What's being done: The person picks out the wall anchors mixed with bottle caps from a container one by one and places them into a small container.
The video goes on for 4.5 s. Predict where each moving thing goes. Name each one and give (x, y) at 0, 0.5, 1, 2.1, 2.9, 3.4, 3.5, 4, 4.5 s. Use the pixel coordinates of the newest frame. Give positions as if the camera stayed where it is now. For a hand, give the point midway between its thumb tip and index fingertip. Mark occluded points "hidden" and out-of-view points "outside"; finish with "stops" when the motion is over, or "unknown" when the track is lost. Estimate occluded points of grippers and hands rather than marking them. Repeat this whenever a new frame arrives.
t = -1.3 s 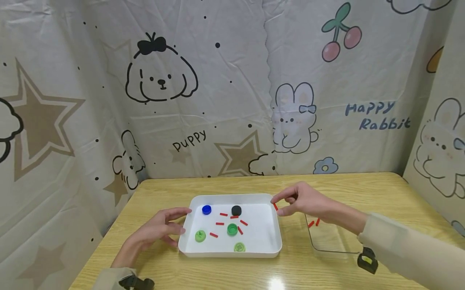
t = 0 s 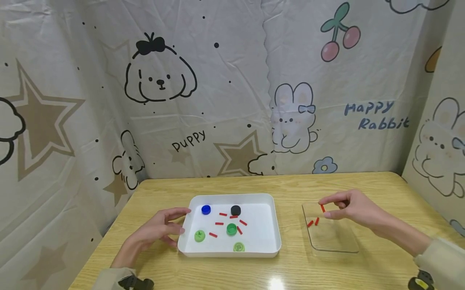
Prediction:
red wall anchor: (323, 208) (328, 212) (327, 214) (332, 227) (332, 227) (332, 227) (332, 227) hidden hidden
right hand: (318, 207) (323, 210) (322, 212) (311, 211) (282, 214) (268, 215) (266, 215) (256, 215) (247, 217)

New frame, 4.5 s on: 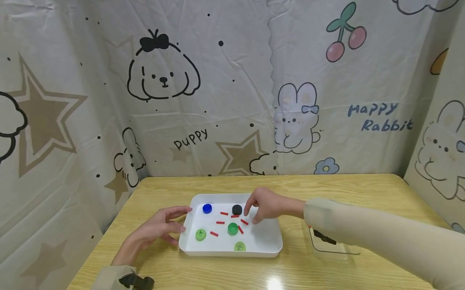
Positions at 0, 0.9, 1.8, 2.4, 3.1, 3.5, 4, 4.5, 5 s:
red wall anchor: (244, 222) (244, 222) (244, 222) (243, 222) (243, 219) (246, 216) (254, 208) (265, 205) (277, 202)
right hand: (248, 217) (243, 220) (242, 221) (241, 220) (242, 218) (245, 216) (253, 209) (263, 205) (275, 202)

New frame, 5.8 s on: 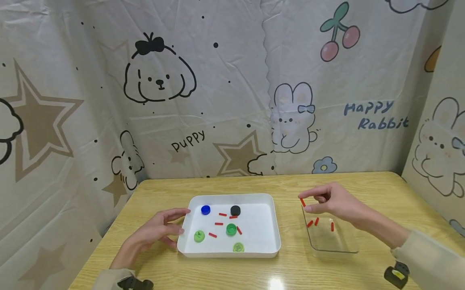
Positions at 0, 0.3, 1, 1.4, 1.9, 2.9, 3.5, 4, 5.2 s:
red wall anchor: (302, 202) (315, 203) (331, 209) (330, 211) (329, 212) (326, 217) (329, 229) (329, 229) hidden
right hand: (299, 201) (311, 202) (326, 208) (326, 210) (325, 212) (324, 213) (306, 208) (277, 213) (248, 219)

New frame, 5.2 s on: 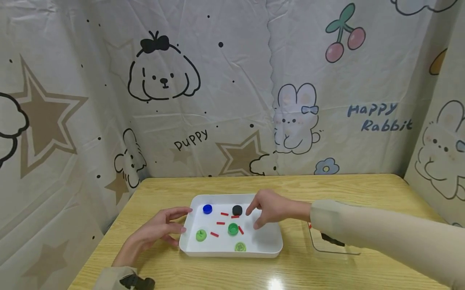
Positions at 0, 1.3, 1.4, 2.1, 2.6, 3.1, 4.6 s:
right hand: (250, 219) (241, 228) (240, 229) (243, 226) (242, 227) (242, 226) (243, 222)

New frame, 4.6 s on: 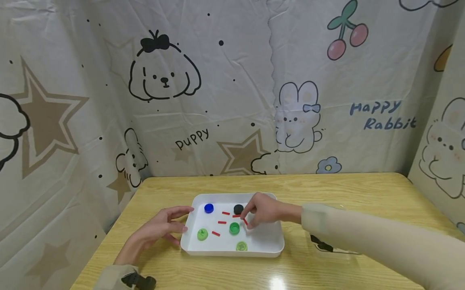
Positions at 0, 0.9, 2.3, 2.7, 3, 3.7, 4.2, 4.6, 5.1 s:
red wall anchor: (246, 222) (253, 214) (291, 209) (310, 208) (321, 211) (330, 216) (328, 218) (327, 218) (326, 226)
right hand: (244, 222) (252, 215) (287, 207) (305, 207) (316, 209) (326, 216) (323, 218) (323, 216) (320, 212)

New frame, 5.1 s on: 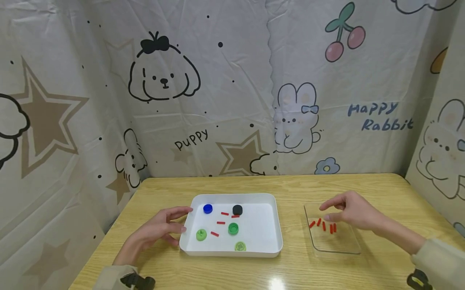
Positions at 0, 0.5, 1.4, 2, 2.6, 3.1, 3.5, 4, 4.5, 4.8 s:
right hand: (319, 212) (292, 213) (256, 216) (241, 219) (238, 219) (239, 220) (240, 221) (237, 217) stops

